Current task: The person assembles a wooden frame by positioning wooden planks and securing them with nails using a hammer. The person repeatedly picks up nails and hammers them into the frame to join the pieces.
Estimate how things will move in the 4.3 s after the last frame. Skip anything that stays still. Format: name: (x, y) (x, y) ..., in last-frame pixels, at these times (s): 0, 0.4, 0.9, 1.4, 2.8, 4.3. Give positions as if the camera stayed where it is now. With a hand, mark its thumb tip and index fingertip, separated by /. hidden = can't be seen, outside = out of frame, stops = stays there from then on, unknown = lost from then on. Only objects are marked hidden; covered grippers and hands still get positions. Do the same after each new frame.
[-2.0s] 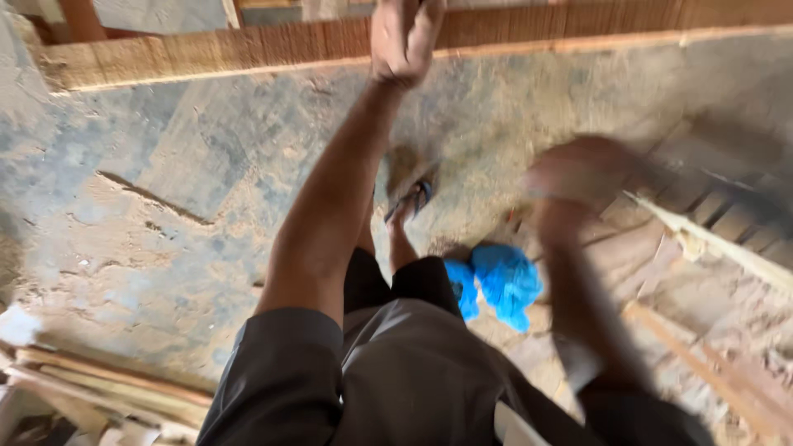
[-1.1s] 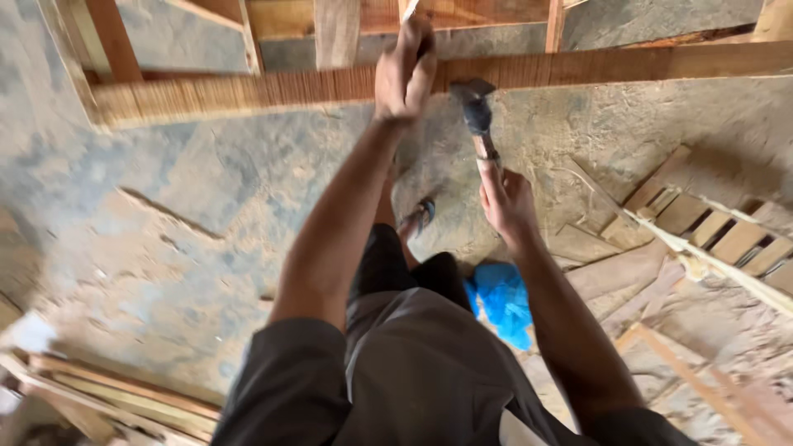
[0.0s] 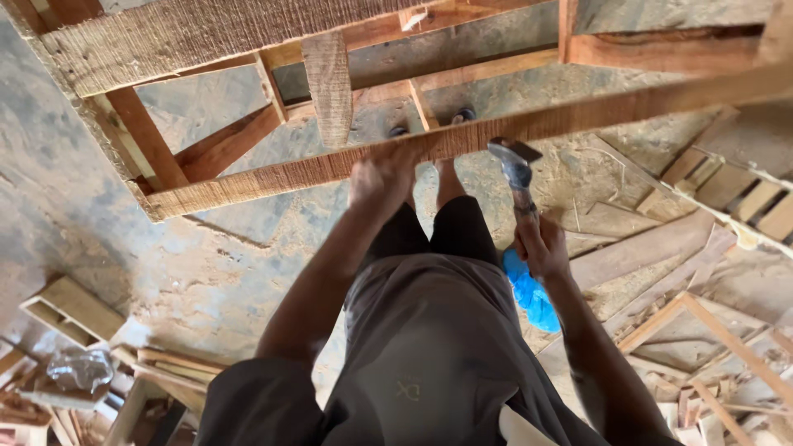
hammer with a wrapped handle: (523, 198) (527, 180) (517, 201) (498, 206) (655, 385) outside
left hand: (412, 151)/(424, 138) (426, 134)/(422, 130) (434, 134)/(432, 129) (440, 138)/(437, 134) (403, 104)/(399, 102) (353, 65)/(305, 50)
right hand: (527, 214)/(523, 242) (536, 199)/(533, 227) (523, 216)/(517, 243) (507, 234)/(502, 252) (512, 264)/(504, 266) (600, 41)/(634, 29)

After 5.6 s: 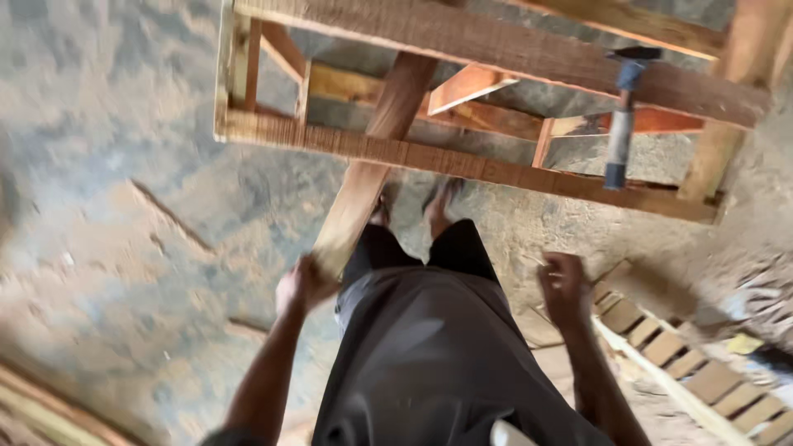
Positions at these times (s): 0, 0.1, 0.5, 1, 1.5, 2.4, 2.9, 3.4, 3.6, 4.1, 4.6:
long wooden plank: (387, 126) (367, 164) (362, 277) (411, 321) (451, 253) (497, 129) (492, 116) (502, 110) (509, 103) (524, 97) (529, 104)
left hand: (340, 282)/(312, 257) (322, 309)/(295, 287) outside outside (371, 443)/(359, 409) (480, 236)/(461, 219) (486, 219)/(474, 204) (490, 205)/(481, 209) (501, 194)/(497, 192) (515, 212)/(497, 195) (509, 213)/(494, 209)
right hand: (541, 265)/(547, 255) (513, 274)/(518, 264) (431, 292)/(427, 284) (440, 290)/(410, 295) (465, 234)/(441, 236) (519, 180)/(517, 185) (566, 235)/(556, 227) (605, 16)/(602, 16) outside outside outside/(570, 4)

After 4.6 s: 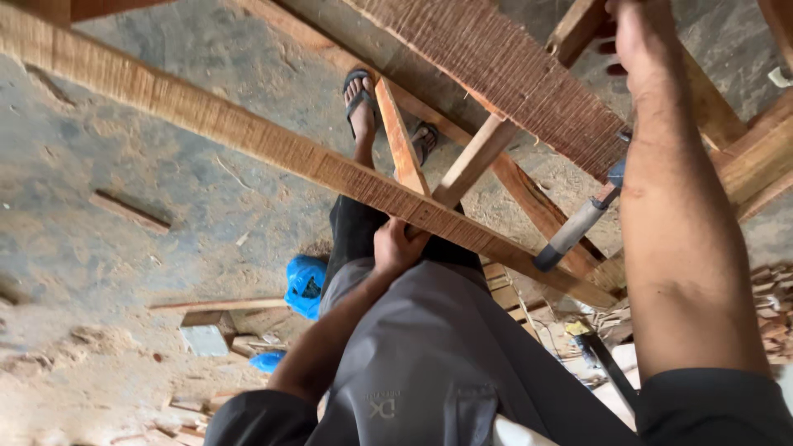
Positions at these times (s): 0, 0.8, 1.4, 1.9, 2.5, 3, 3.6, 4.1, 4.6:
long wooden plank: (502, 128) (498, 119) (501, 114) (489, 124) (445, 139) (436, 125) (448, 113) (527, 43) (513, 48)
left hand: (429, 230)/(415, 220) (444, 235)/(439, 211) (437, 239)/(440, 217) (410, 206)/(438, 204) (374, 197)/(407, 205) (368, 186)/(399, 185) (373, 217)/(363, 208) (596, 24)/outside (570, 24)/outside
right hand: outside/(615, 12) outside outside unknown

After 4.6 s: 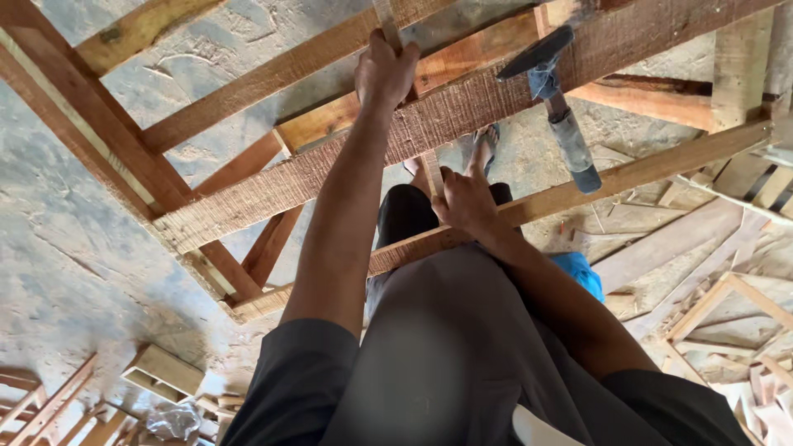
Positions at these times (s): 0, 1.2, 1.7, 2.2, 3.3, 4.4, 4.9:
left hand: (417, 37)/(388, 24) (405, 30)/(401, 45) (397, 15)/(392, 25) unknown
right hand: (434, 191)/(444, 162) (440, 181)/(452, 176) (422, 178)/(415, 168) (418, 173)/(414, 161) (425, 195)/(443, 172) (425, 195)/(446, 182) (436, 196)/(453, 179)

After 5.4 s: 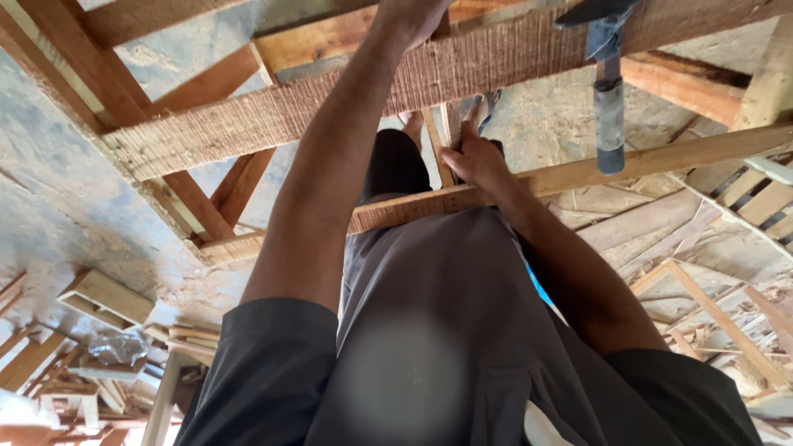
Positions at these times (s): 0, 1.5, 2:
long wooden plank: (441, 30) (436, 18) outside
right hand: (438, 149)/(479, 103) (430, 138)/(445, 131) (434, 135)/(456, 114)

